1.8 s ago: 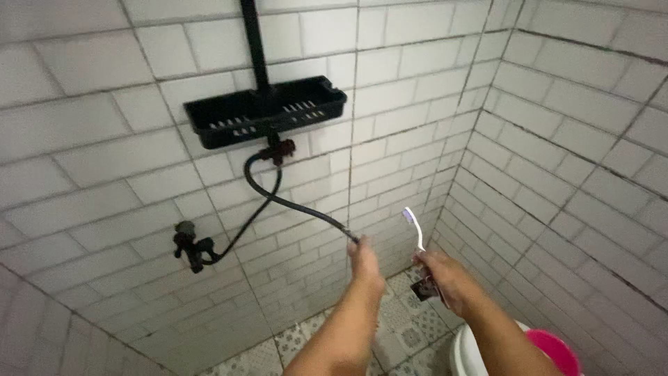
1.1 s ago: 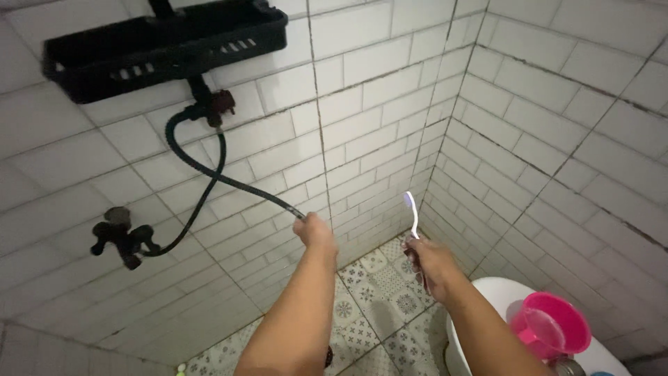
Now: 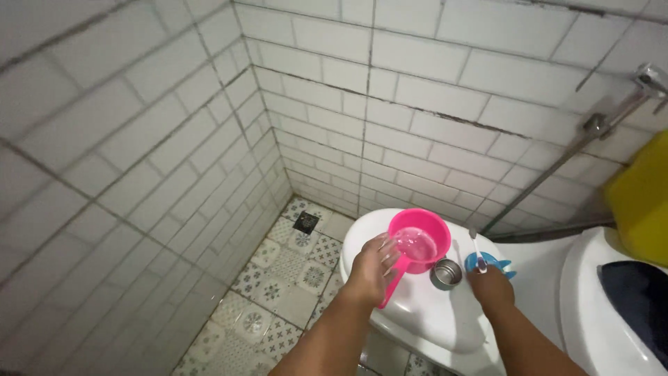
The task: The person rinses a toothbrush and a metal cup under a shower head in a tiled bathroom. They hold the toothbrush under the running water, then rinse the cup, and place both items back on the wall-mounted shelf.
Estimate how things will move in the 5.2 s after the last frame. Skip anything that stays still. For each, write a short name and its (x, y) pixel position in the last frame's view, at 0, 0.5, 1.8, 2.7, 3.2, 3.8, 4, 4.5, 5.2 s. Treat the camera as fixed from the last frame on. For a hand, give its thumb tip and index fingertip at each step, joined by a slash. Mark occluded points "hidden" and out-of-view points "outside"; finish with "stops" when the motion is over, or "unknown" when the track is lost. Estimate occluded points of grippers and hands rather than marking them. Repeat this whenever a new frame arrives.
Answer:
white and purple toothbrush: (479, 257) (480, 264) (417, 237) (448, 237) (490, 231) (264, 215) outside outside outside
green metal cup: (446, 275) (464, 274) (431, 232) (425, 257) (430, 228) (131, 298) outside hidden outside
left hand: (379, 239)/(386, 234) (425, 260)/(425, 257) (349, 257)/(352, 252) (333, 271)/(339, 268) (350, 248)/(358, 245) (110, 287)/(148, 261) outside unknown
right hand: (472, 267)/(481, 272) (472, 280)/(480, 285) (432, 248)/(436, 249) (444, 254)/(443, 268) (468, 243)/(460, 253) (241, 245)/(242, 275) outside outside outside

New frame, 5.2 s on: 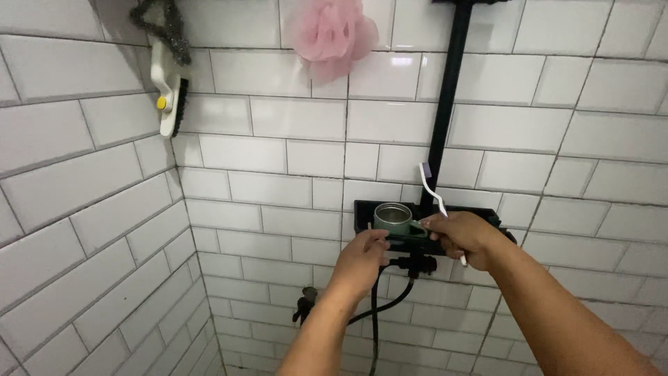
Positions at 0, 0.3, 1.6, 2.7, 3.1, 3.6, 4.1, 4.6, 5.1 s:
white and purple toothbrush: (443, 211) (444, 204) (447, 223) outside (384, 351) (385, 343) (399, 344) (401, 357) (402, 365)
black ribbed shower hose: (375, 329) (375, 329) (375, 329) (373, 374) (369, 374) (357, 373) outside outside outside
left hand: (380, 244)/(385, 234) (375, 243)/(382, 234) (355, 288)/(368, 289) (354, 321)/(379, 343) (333, 304)/(373, 318) (349, 316)/(369, 328) (354, 319)/(372, 329) (353, 320)/(375, 332) (354, 323)/(383, 329)
right hand: (431, 220)/(422, 229) (455, 208)/(447, 217) (464, 242)/(457, 239) outside (400, 339)/(411, 358) (393, 327)/(402, 345) (402, 331)/(411, 342) (410, 337)/(415, 350) (416, 344)/(420, 363)

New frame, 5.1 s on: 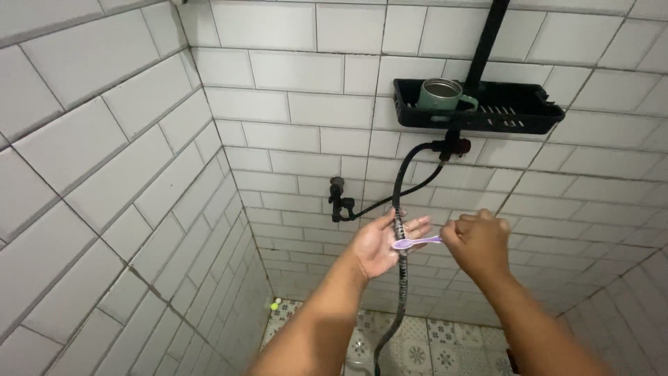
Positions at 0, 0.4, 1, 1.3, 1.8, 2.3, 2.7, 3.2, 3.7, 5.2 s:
white and purple toothbrush: (432, 240) (439, 243) (424, 228) (434, 215) (442, 206) (435, 209) (436, 206) (430, 202) (423, 202) (491, 141)
black ribbed shower hose: (403, 266) (402, 267) (403, 263) (409, 251) (409, 247) (410, 242) (408, 237) (418, 237) (406, 235) (406, 215)
left hand: (390, 208)/(417, 212) (385, 206)/(401, 214) (394, 202)/(414, 195) (387, 199)/(423, 202) (399, 201)/(427, 199) (395, 200)/(427, 198) (386, 198)/(424, 198) (384, 193)/(415, 196) (386, 175)/(418, 180) (389, 169)/(422, 177)
right hand: (447, 223)/(448, 238) (450, 229)/(450, 243) (448, 211)/(449, 222) (447, 204)/(450, 220) (456, 196)/(458, 210) (453, 198)/(456, 210) (443, 196)/(446, 210) (440, 194)/(444, 213) (441, 188)/(443, 204) (521, 129)/(516, 158)

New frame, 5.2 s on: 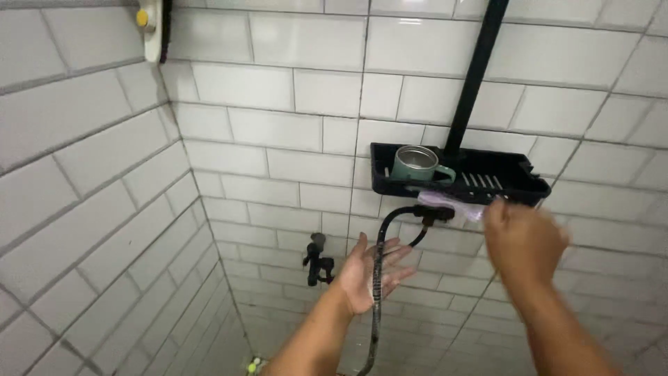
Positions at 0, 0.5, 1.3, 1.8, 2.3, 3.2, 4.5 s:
white and purple toothbrush: (468, 211) (432, 163) (412, 249) (419, 242) (417, 237) (429, 224) (424, 232)
black ribbed shower hose: (377, 287) (368, 272) (366, 282) (368, 276) stops
left hand: (362, 233)/(399, 241) (355, 224)/(389, 236) (355, 230)/(380, 236) (359, 229)/(389, 234) (361, 226)/(395, 233) (378, 217)/(397, 221) (378, 220)/(392, 222)
right hand: (497, 201)/(494, 230) (453, 152)/(458, 158) (416, 246)/(421, 256) (432, 239)/(436, 250) (434, 236)/(435, 241) (439, 226)/(447, 240) (428, 233)/(437, 245)

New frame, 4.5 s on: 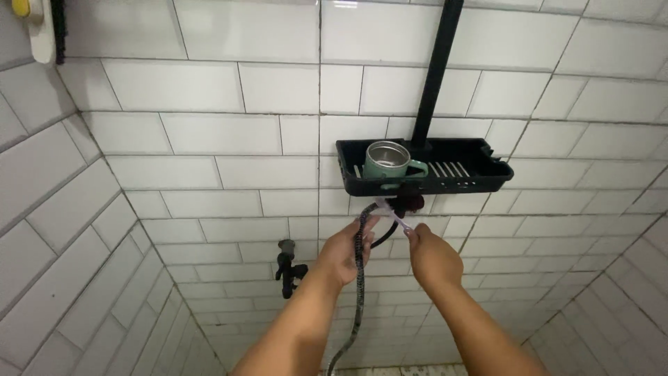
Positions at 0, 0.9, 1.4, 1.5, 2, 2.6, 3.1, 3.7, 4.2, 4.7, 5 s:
white and purple toothbrush: (406, 227) (405, 223) (406, 235) (401, 222) (403, 221) (420, 231) (388, 223) (366, 243) (367, 246) (351, 272) (342, 274)
black ribbed shower hose: (360, 280) (366, 280) (365, 281) (365, 282) (353, 275) (332, 287) (337, 290) (343, 292) (335, 295) (332, 299) (330, 302)
left hand: (357, 220)/(372, 220) (358, 222)/(372, 218) (356, 222)/(371, 218) (356, 223)/(371, 218) (346, 221)/(372, 223) (346, 236)/(354, 235) (341, 230)/(363, 246) (334, 222)/(363, 229) (328, 226)/(366, 240) (321, 235)/(357, 244) (321, 234)/(356, 244)
right hand: (411, 228)/(420, 238) (409, 227)/(415, 243) (410, 239)/(415, 249) (408, 230)/(414, 244) (406, 227)/(412, 242) (426, 245)/(431, 241) (397, 227)/(408, 227) (380, 245)/(381, 245) (376, 252)/(377, 248) (363, 270)/(366, 265) (366, 278)/(361, 267)

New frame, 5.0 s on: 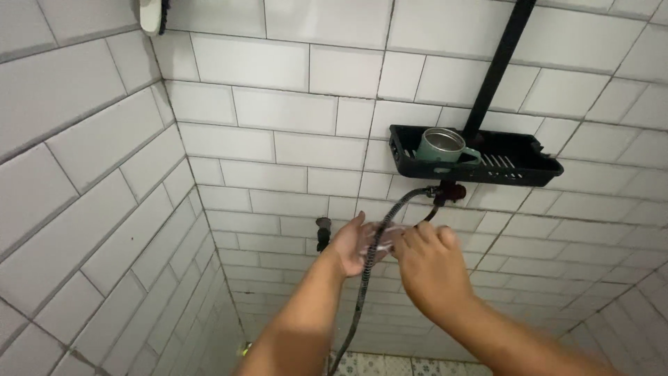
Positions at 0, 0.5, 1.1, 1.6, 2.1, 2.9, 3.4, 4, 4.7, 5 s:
white and purple toothbrush: (386, 245) (410, 252) (412, 245) (437, 212) (440, 217) (441, 211) (454, 217) (447, 209) (433, 206) (432, 208)
black ribbed shower hose: (365, 276) (370, 275) (369, 273) (367, 272) (392, 262) (394, 262) (392, 263) (388, 263) stops
left hand: (362, 212)/(394, 225) (363, 210)/(403, 232) (360, 215)/(399, 238) (372, 209)/(403, 233) (402, 204)/(412, 207) (399, 204)/(410, 203) (401, 204)/(410, 203) (397, 206)/(406, 205) (393, 208)/(401, 205) (390, 209)/(398, 202)
right hand: (410, 251)/(405, 241) (423, 256)/(427, 267) (418, 252)/(420, 265) (438, 218)/(442, 231) (445, 226)/(445, 231) (443, 226)/(441, 229) (462, 226)/(451, 234) (453, 214)/(443, 220) (435, 212)/(430, 216) (435, 214)/(437, 216)

